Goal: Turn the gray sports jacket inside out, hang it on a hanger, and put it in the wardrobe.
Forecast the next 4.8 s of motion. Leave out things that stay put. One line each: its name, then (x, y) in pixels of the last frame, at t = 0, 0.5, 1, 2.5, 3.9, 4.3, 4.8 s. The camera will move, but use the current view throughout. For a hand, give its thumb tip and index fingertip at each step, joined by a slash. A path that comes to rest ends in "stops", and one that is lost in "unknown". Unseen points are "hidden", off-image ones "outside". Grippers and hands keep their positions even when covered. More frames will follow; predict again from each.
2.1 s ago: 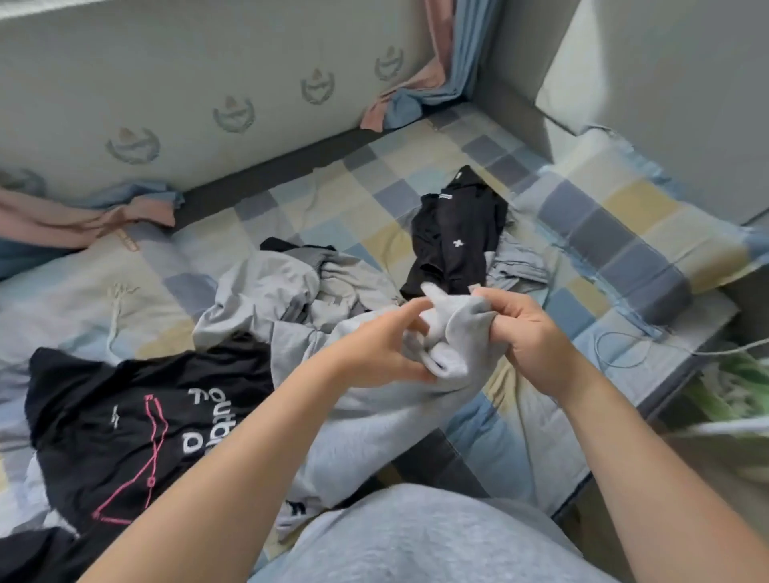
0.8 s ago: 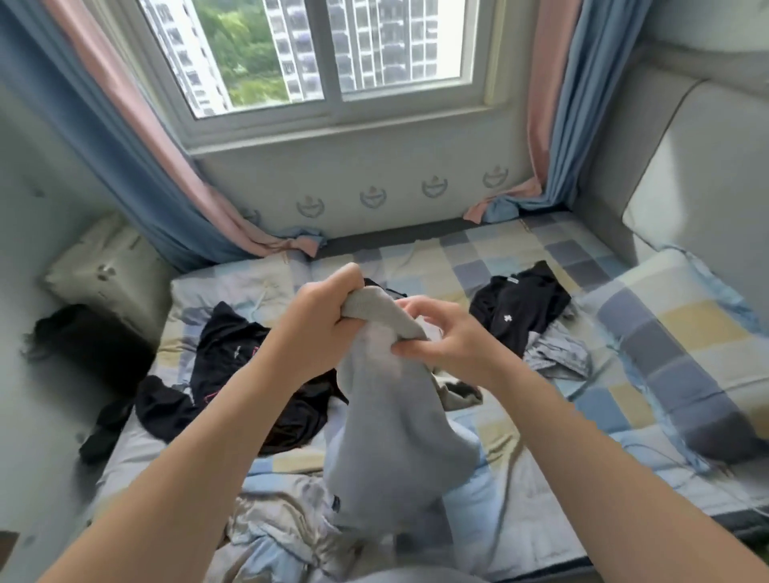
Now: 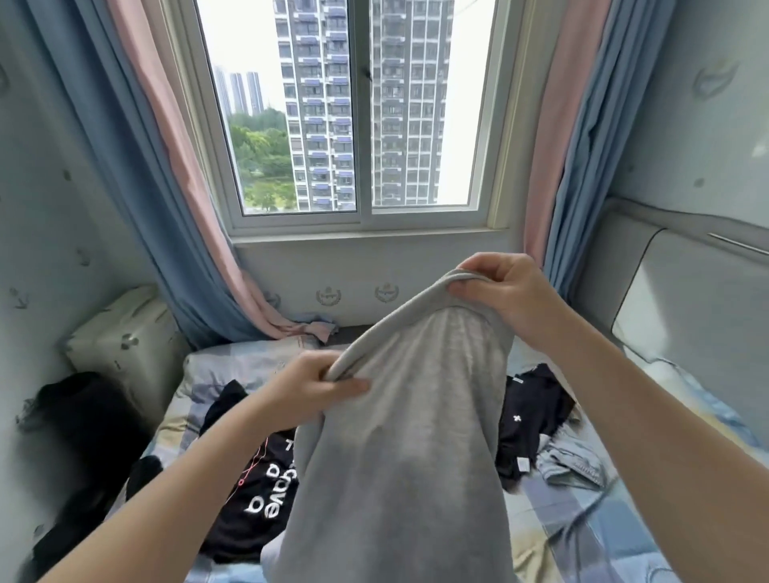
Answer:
gray sports jacket with dark stripes: (408, 451) (458, 394) (524, 421) (569, 445) (627, 461) (636, 451) (559, 416)
left hand: (373, 387)/(345, 392) (416, 272)/(422, 290) (520, 238)/(529, 245) (557, 341)/(560, 364) (583, 394)/(552, 363) (616, 407)/(603, 416) (525, 341)/(542, 340)
right hand: (448, 288)/(448, 285) (484, 233)/(483, 224) (510, 354)/(515, 337) (576, 398)/(576, 385) (619, 353)/(603, 370) (609, 332)/(592, 349) (592, 470)/(575, 430)

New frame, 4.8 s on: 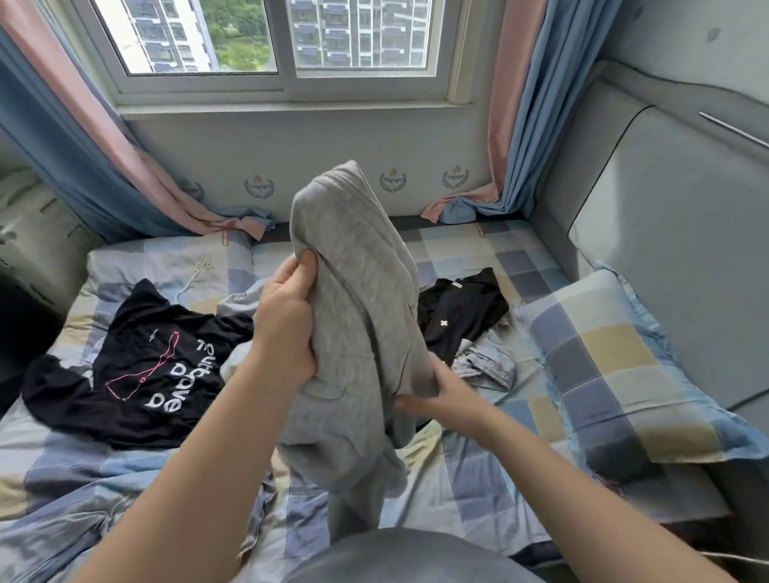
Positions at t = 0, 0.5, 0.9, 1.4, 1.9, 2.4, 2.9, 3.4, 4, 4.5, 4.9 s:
gray sports jacket with dark stripes: (354, 349) (374, 384) (441, 427) (437, 392) (354, 427) (365, 416) (397, 431) (376, 427) (404, 454) (376, 540) outside
left hand: (310, 253)/(335, 251) (316, 301)/(319, 292) (415, 392)/(404, 393) (348, 334)/(354, 327) (369, 323)/(373, 321) (337, 374)/(335, 378) (371, 342)/(341, 358) (309, 361)/(302, 377) (349, 408)/(369, 415) (355, 435)/(370, 455) outside
right hand: (393, 407)/(397, 359) (427, 304)/(420, 329) (452, 268)/(434, 283) (468, 284)/(443, 284) (376, 380)/(388, 309) (393, 318)/(384, 331) (430, 331)/(458, 324) (440, 357)/(435, 353) (494, 416)/(472, 416) (504, 566)/(464, 558) outside

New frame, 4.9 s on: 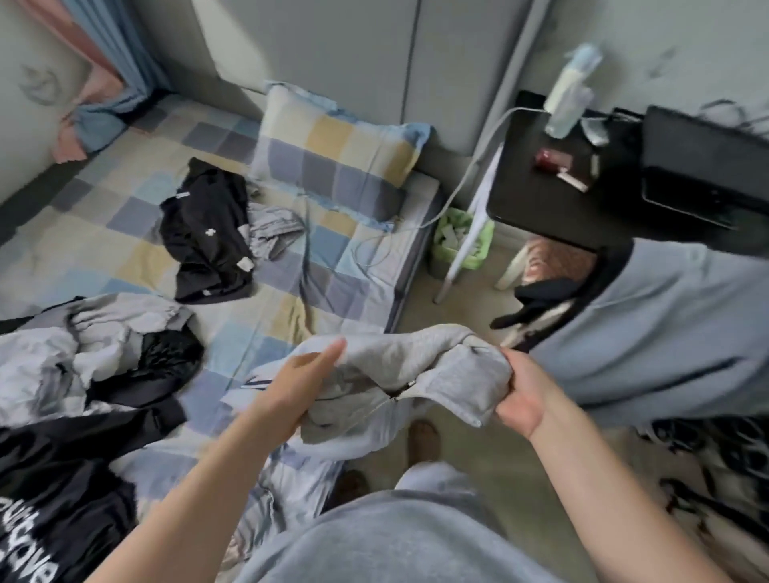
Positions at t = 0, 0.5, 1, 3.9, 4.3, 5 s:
gray sports jacket with dark stripes: (379, 397) (599, 478) outside hidden hidden hidden
left hand: (350, 346)/(353, 377) (628, 400)/(649, 435) outside unknown
right hand: (469, 346)/(443, 350) (745, 502)/(713, 487) outside unknown

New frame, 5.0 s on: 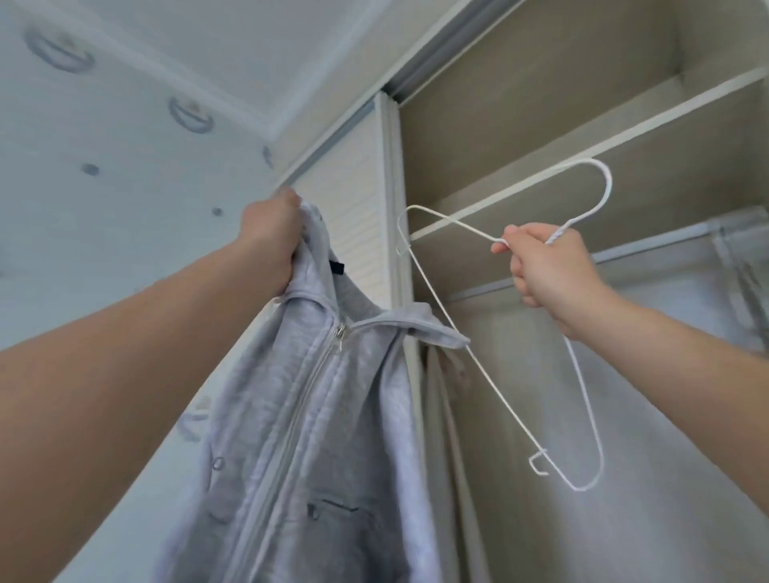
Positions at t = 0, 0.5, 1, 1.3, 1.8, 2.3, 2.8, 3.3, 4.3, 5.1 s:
white wire hanger: (511, 313) (330, 297) hidden hidden hidden hidden hidden hidden hidden hidden
left hand: (290, 196)/(300, 209) outside unknown
right hand: (510, 228)/(496, 250) (358, 148)/(354, 182) unknown

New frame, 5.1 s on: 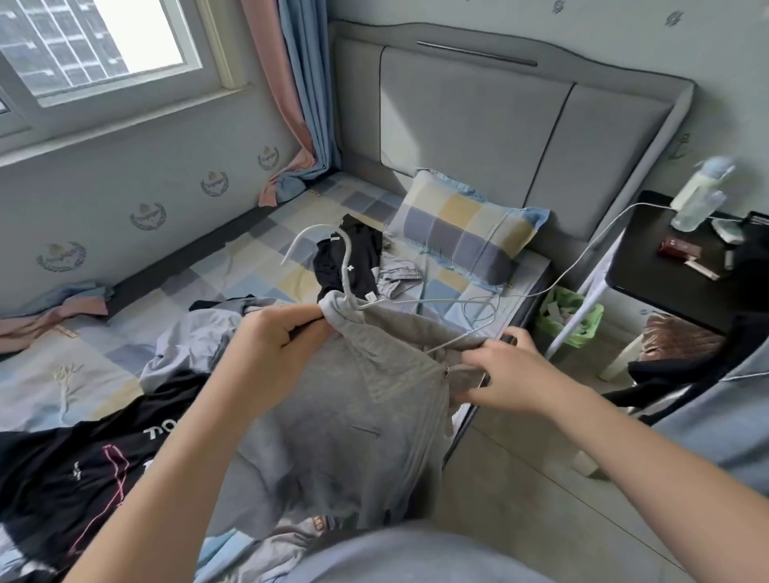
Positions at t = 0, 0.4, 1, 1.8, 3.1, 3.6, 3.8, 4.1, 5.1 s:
gray sports jacket with dark stripes: (348, 421) (340, 412) (334, 397) (386, 400) (434, 400) (423, 391) (417, 384) (406, 389) (423, 389)
white wire hanger: (367, 313) (343, 293) (336, 271) (371, 266) (477, 290) (469, 292) (487, 283) (480, 287) (436, 289)
left hand: (337, 317)/(350, 316) (312, 304)/(326, 308) (304, 281)/(325, 277) (354, 313)/(345, 329) (348, 312)/(331, 314) (369, 339)/(359, 323) (312, 321)/(314, 302) (292, 317)/(261, 326) (358, 298)/(358, 310)
right hand: (450, 390)/(470, 384) (467, 331)/(469, 332) (473, 331)/(466, 330) (440, 316)/(414, 320) (509, 292)/(482, 288) (505, 297)/(488, 305) (521, 291)/(504, 298) (515, 296)/(498, 304) (465, 289)/(444, 293)

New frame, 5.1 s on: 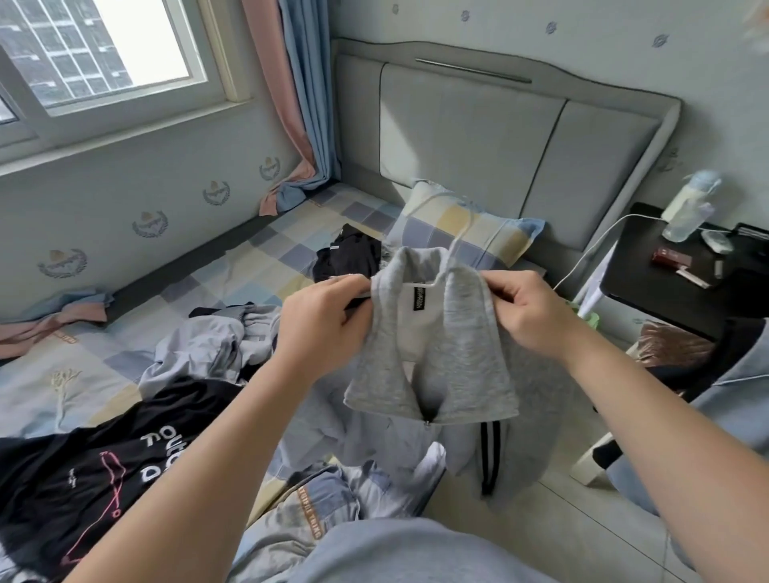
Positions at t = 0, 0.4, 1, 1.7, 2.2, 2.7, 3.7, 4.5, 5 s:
gray sports jacket with dark stripes: (427, 385) (393, 368) (408, 356) (436, 392) (710, 493) outside outside hidden hidden
white wire hanger: (439, 288) (356, 255) (377, 253) (445, 282) (737, 399) outside hidden hidden hidden
left hand: (363, 297)/(363, 309) (293, 273)/(295, 289) (325, 270)/(325, 291) (385, 286)/(399, 290) (657, 366)/(672, 378) outside outside unknown
right hand: (466, 288)/(446, 292) (516, 329)/(518, 324) (541, 232)/(535, 234) (555, 321)/(564, 346) outside outside unknown

